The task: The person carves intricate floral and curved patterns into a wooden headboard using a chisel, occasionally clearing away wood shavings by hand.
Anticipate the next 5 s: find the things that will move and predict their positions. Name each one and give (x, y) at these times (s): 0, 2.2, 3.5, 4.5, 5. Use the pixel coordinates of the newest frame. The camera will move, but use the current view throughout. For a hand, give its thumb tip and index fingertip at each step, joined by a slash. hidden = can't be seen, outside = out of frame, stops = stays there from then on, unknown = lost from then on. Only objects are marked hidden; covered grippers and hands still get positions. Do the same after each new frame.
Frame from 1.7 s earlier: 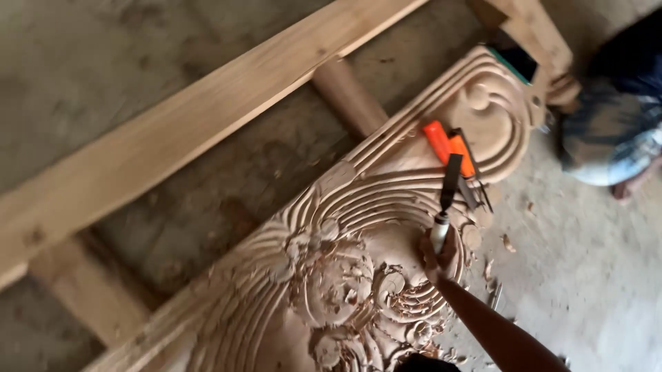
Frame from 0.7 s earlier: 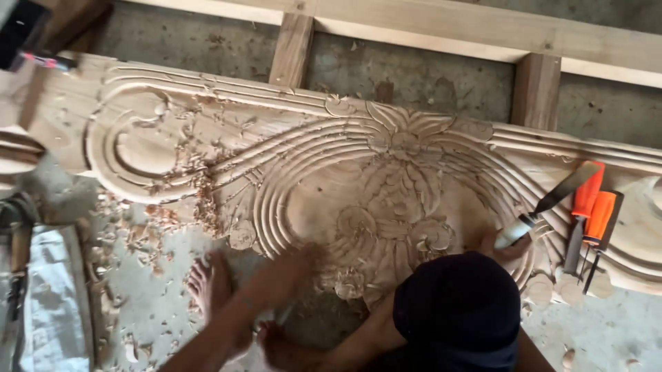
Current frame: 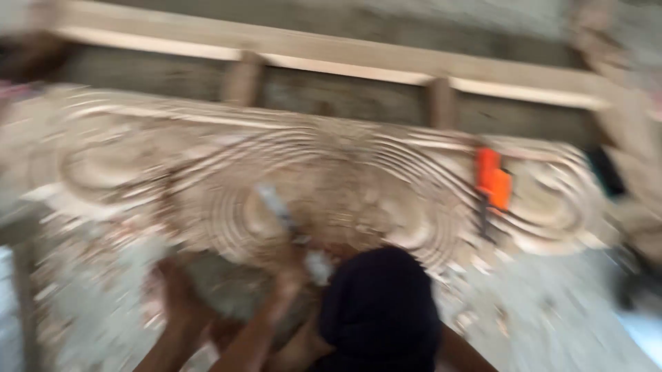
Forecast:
white-handled flat chisel: (296, 236) (205, 212) (162, 216) (128, 270) (199, 362)
left hand: (308, 248)/(309, 244) (204, 214)/(201, 218) (173, 205)/(175, 213) (148, 254)/(147, 266) (218, 328)/(210, 344)
right hand: (353, 294)/(343, 265) (577, 98)/(577, 71) (380, 134)/(370, 115) unknown

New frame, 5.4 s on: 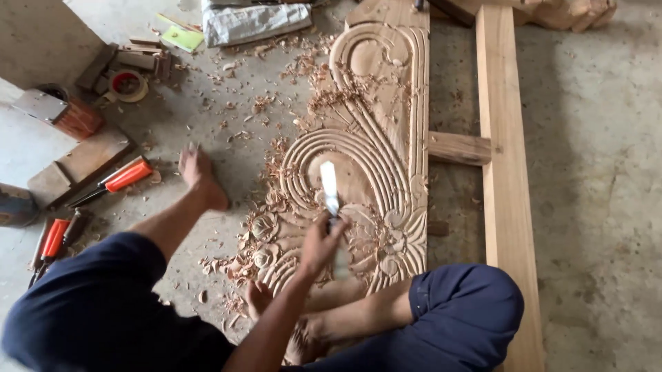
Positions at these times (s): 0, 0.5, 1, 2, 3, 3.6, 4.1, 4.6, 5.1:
white-handled flat chisel: (334, 217) (386, 217) (343, 219) (343, 214) (322, 206) (351, 204) (337, 210) (331, 216) (309, 198)
left hand: (344, 220)/(340, 217) (343, 213)/(343, 201) (319, 205)/(327, 210) (317, 205)/(322, 211) (297, 193)/(308, 202) (324, 204)/(327, 210) (314, 199)/(320, 204) (308, 202)/(317, 202) (285, 177)/(295, 184)

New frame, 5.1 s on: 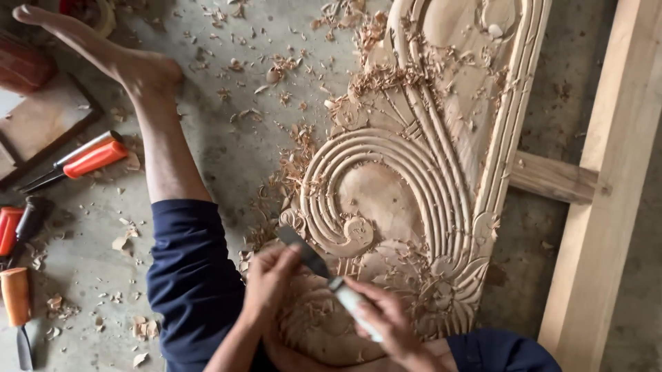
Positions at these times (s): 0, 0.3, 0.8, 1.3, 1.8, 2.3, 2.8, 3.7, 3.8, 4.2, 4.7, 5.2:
white-handled flat chisel: (330, 279) (375, 276) (381, 268) (366, 270) (352, 273) (371, 283) (366, 277) (335, 265) (353, 278) (366, 274) (346, 266) (361, 279)
left hand: (295, 243)/(309, 250) (338, 254)/(343, 266) (341, 250)/(347, 254) (332, 245)/(340, 247) (321, 241)/(334, 240) (335, 257)/(342, 266) (332, 251)/(342, 258) (305, 234)/(313, 246) (322, 246)/(327, 255) (334, 249)/(335, 259) (321, 238)/(329, 244) (331, 250)/(337, 254)
right hand: (356, 302)/(347, 274) (403, 290)/(388, 270) (411, 279)/(393, 265) (394, 288)/(381, 271) (374, 297)/(366, 275) (395, 307)/(385, 283) (391, 300)/(382, 278) (358, 295)/(353, 270) (376, 300)/(368, 277) (393, 294)/(380, 275) (371, 293)/(363, 272) (385, 304)/(373, 281)

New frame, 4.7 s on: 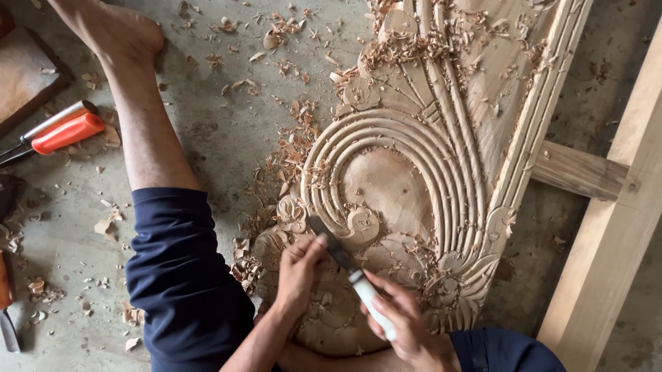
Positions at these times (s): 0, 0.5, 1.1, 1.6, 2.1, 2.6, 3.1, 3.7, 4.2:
white-handled flat chisel: (351, 272) (367, 286) (364, 278) (351, 278) (327, 255) (346, 283) (336, 283) (337, 283) (352, 275)
left hand: (323, 241)/(332, 248) (335, 255)/(341, 258) (329, 246)/(333, 251) (322, 241)/(326, 250) (299, 226)/(311, 233) (327, 262)/(339, 268) (320, 263)/(335, 269) (321, 262)/(337, 265) (325, 261)/(342, 265)
right hand: (378, 302)/(369, 277) (393, 313)/(380, 286) (392, 301)/(378, 277) (376, 302)/(365, 279) (353, 295)/(345, 263) (361, 334)/(366, 292) (348, 332)/(353, 291) (347, 334)/(352, 293) (353, 322)/(365, 285)

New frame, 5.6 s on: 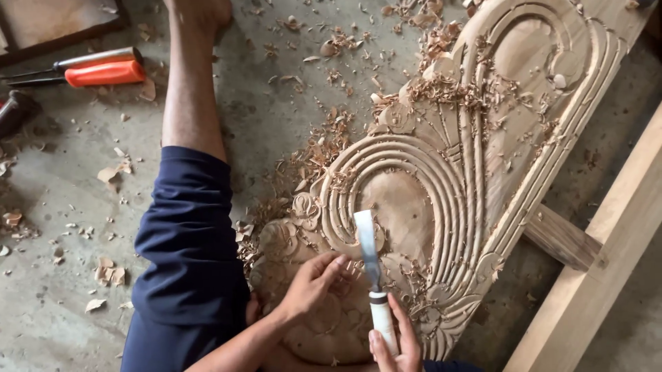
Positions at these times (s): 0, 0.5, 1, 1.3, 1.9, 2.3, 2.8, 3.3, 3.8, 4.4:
white-handled flat chisel: (375, 283) (372, 287) (371, 281) (369, 278) (360, 272) (369, 256) (376, 290) (363, 282) (347, 253) (368, 279)
left hand: (342, 261)/(353, 263) (355, 260)/(351, 267) (353, 248)/(353, 252) (350, 247)/(350, 253) (346, 235)/(350, 242) (336, 231)/(350, 231) (353, 257)/(355, 263) (343, 239)/(348, 247) (329, 223)/(340, 225) (350, 243)/(353, 252)
right hand: (376, 334)/(393, 298) (397, 315)/(384, 289) (394, 306)/(380, 282) (392, 307)/(380, 283) (380, 301)/(370, 276) (383, 292)/(378, 261) (397, 321)/(390, 292) (376, 310)/(374, 283) (355, 287)/(358, 259) (383, 310)/(380, 283)

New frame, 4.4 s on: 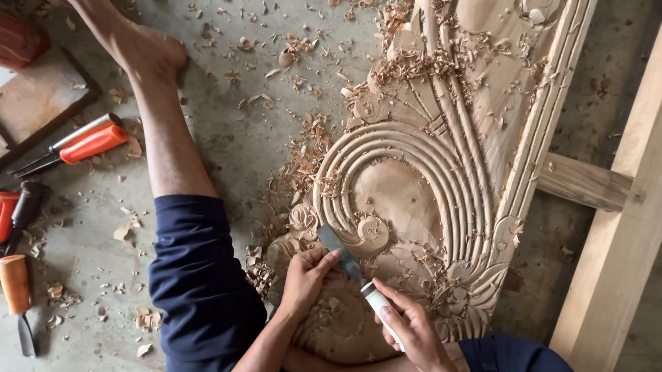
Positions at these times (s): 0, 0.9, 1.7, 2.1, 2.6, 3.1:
white-handled flat chisel: (363, 283) (361, 285) (347, 270) (341, 269) (361, 280) (365, 270)
left hand: (336, 252)/(342, 260) (337, 257)/(340, 261) (324, 238)/(333, 238) (326, 247)/(337, 246) (337, 251)/(340, 257) (331, 242)/(337, 245)
right hand: (385, 312)/(379, 284) (385, 316)/(375, 289) (366, 299)/(361, 273) (356, 298)/(352, 271) (381, 315)/(373, 286) (392, 297)/(378, 274)

